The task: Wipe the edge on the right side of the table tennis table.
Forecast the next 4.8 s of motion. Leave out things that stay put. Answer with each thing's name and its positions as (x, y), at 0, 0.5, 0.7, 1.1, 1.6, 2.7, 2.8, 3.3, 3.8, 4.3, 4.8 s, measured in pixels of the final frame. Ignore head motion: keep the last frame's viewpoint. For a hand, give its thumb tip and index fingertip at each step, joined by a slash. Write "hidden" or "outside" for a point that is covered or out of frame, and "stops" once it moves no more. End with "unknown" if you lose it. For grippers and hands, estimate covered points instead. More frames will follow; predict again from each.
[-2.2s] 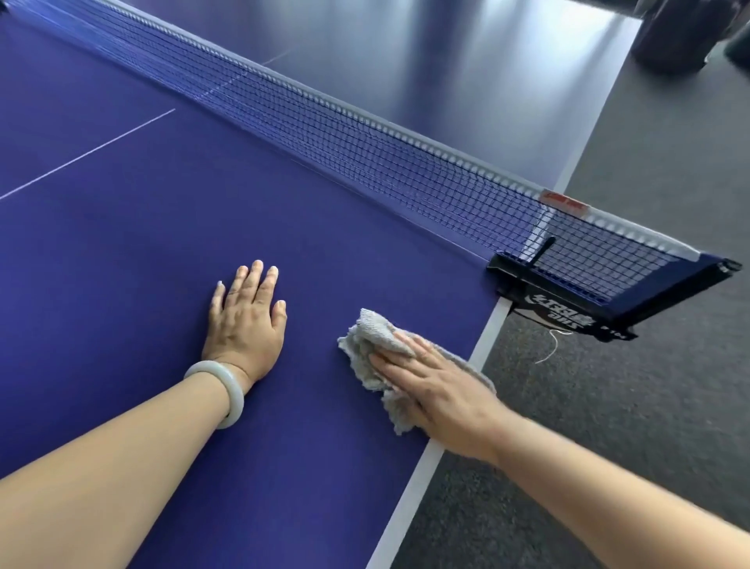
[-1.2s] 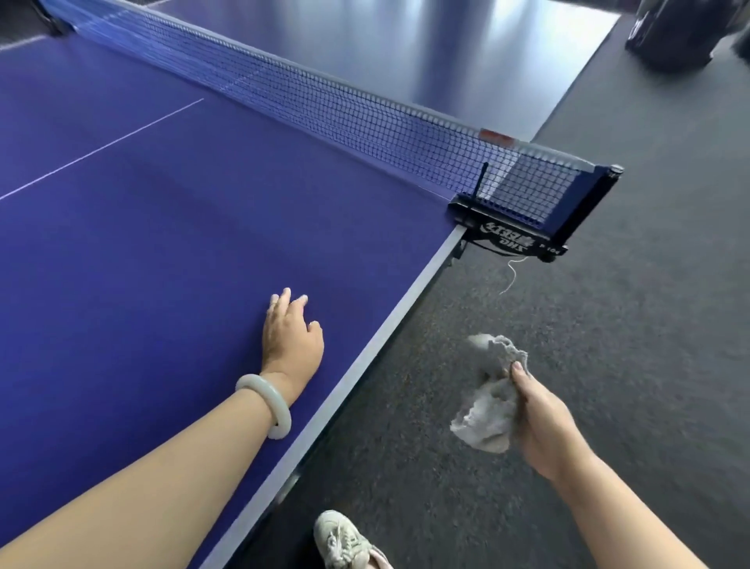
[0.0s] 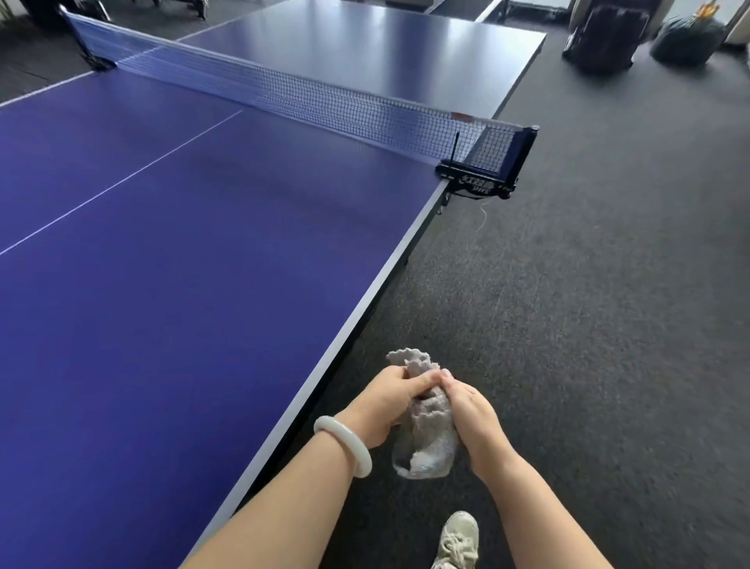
gray cleaning cloth: (427, 420) (456, 443) (456, 473) outside outside outside outside outside outside outside outside
left hand: (440, 373)/(445, 386) (377, 443)/(391, 436) (402, 428)/(414, 468) (459, 558)/(464, 554) outside outside outside outside outside outside outside
right hand: (440, 375)/(413, 380) (531, 419)/(492, 401) (549, 433)/(508, 409) outside outside outside outside outside outside outside outside

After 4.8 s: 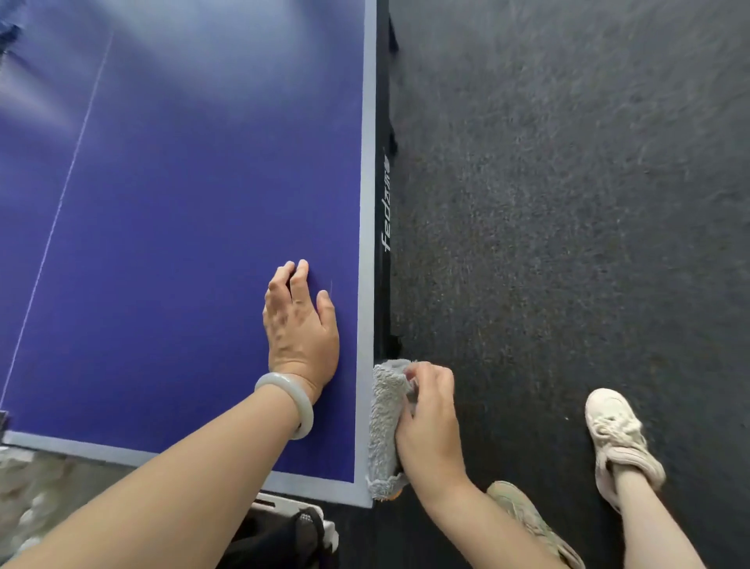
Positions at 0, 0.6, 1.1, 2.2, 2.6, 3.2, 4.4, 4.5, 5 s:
gray cleaning cloth: (387, 428) (367, 395) (366, 357) (371, 231) (375, 177) (373, 188) (373, 128) (374, 129) (369, 121)
left hand: (319, 292)/(300, 265) (321, 293)/(302, 265) (322, 293)/(303, 264) (335, 170)/(332, 139) (332, 170)/(331, 135) (334, 167)/(331, 134) (340, 170)/(334, 149) (343, 177)/(337, 155) (342, 53)/(329, 25)
right hand: (390, 387)/(393, 384) (360, 377)/(391, 348) (358, 325)/(377, 318) (361, 196)/(377, 219) (366, 149)/(374, 168) (365, 156)/(375, 172) (367, 92)/(379, 126) (366, 91)/(377, 126) (361, 83)/(367, 111)

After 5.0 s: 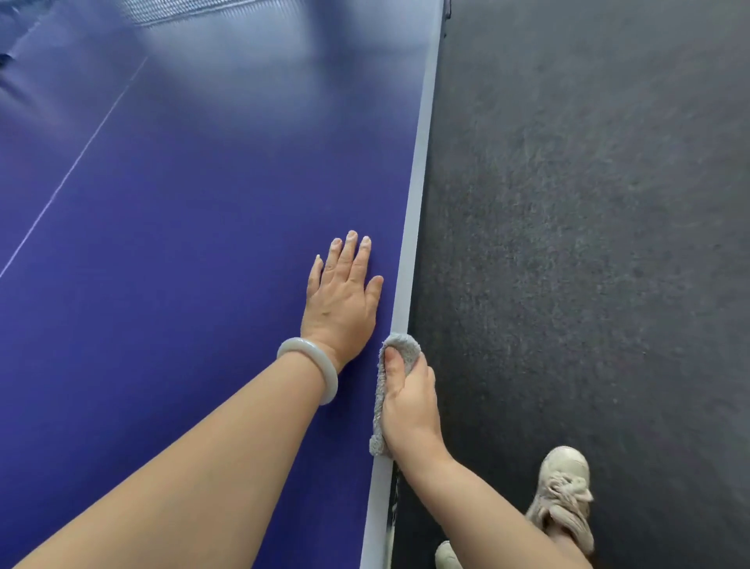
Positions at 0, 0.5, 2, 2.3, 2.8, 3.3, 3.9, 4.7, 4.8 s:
gray cleaning cloth: (391, 378) (400, 304) (407, 224) (406, 226) (416, 147) (419, 142) (418, 158) (424, 121) (424, 121)
left hand: (372, 275)/(362, 236) (378, 273)/(366, 235) (377, 263)/(368, 246) (388, 164)/(381, 139) (390, 156)/(389, 129) (391, 159)/(389, 129) (391, 160)/(388, 133) (397, 155)/(386, 144) (397, 158)/(386, 148)
right hand: (391, 345)/(389, 344) (406, 268)/(422, 273) (407, 193)/(407, 223) (409, 193)/(413, 214) (423, 113)/(429, 138) (428, 110)/(432, 133) (426, 126)/(426, 148) (427, 89)/(421, 122) (426, 90)/(421, 121)

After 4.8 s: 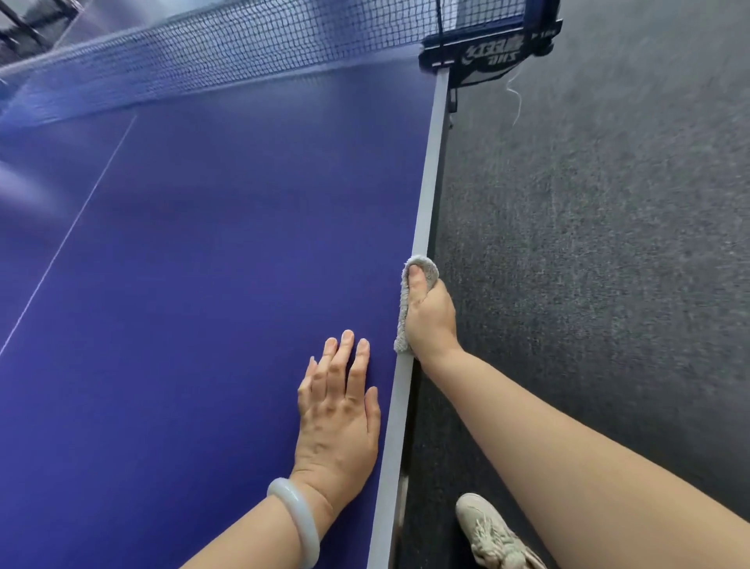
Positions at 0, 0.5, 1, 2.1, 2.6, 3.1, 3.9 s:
gray cleaning cloth: (412, 293) (410, 301) (422, 198) (431, 138) (432, 115) (435, 101) (433, 106)
left hand: (369, 389)/(359, 351) (396, 207)/(382, 176) (389, 194)/(386, 168) stops
right hand: (413, 263)/(411, 283) (414, 266)/(414, 277) (429, 165)/(440, 185) (435, 107)/(433, 138) (431, 96)/(427, 118) (437, 76)/(437, 108) (435, 84)/(437, 113)

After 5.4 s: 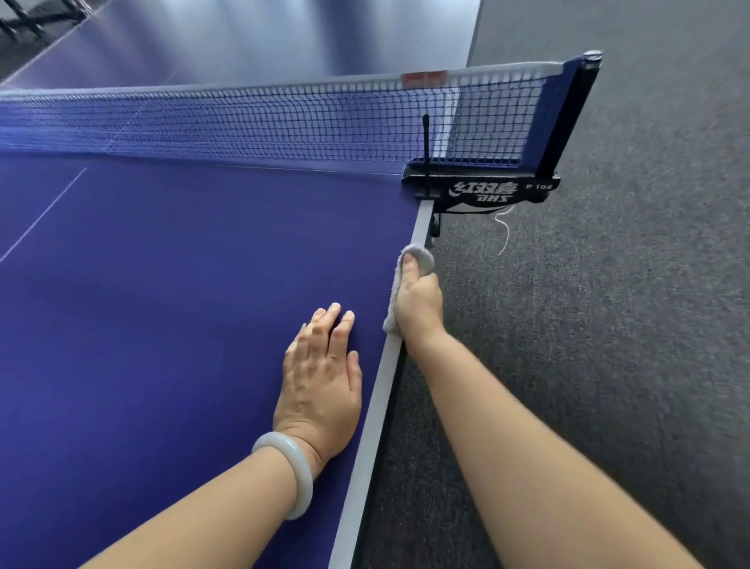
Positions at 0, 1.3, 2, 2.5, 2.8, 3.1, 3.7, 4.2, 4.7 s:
gray cleaning cloth: (404, 279) (375, 447) outside outside outside outside outside outside outside
left hand: (353, 351)/(348, 316) (273, 559)/(284, 481) (272, 565)/(287, 481) (279, 547)/(286, 484) outside/(278, 523) outside outside outside outside
right hand: (407, 256)/(410, 278) (376, 422)/(367, 423) outside outside outside outside outside outside outside

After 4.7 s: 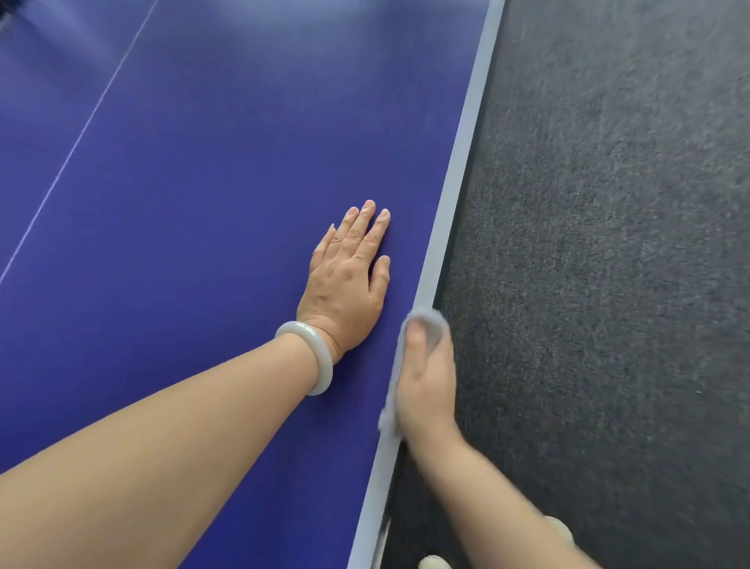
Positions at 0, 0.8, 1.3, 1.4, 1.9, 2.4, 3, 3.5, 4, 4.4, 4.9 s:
gray cleaning cloth: (410, 358) (411, 344) (393, 415) (395, 412) (379, 488) (363, 551) outside outside outside outside outside
left hand: (378, 254)/(379, 210) (377, 254)/(379, 210) (374, 268)/(377, 229) (372, 318)/(373, 273) (326, 462)/(325, 393) (326, 449)/(324, 392) (327, 446)/(323, 390) (318, 462)/(323, 414) outside outside outside
right hand: (413, 312)/(411, 313) (409, 313)/(418, 310) (393, 380)/(395, 369) (394, 378)/(398, 368) (381, 459)/(392, 428) (362, 529)/(393, 468) outside (344, 557)/(358, 526) outside/(359, 533) outside outside

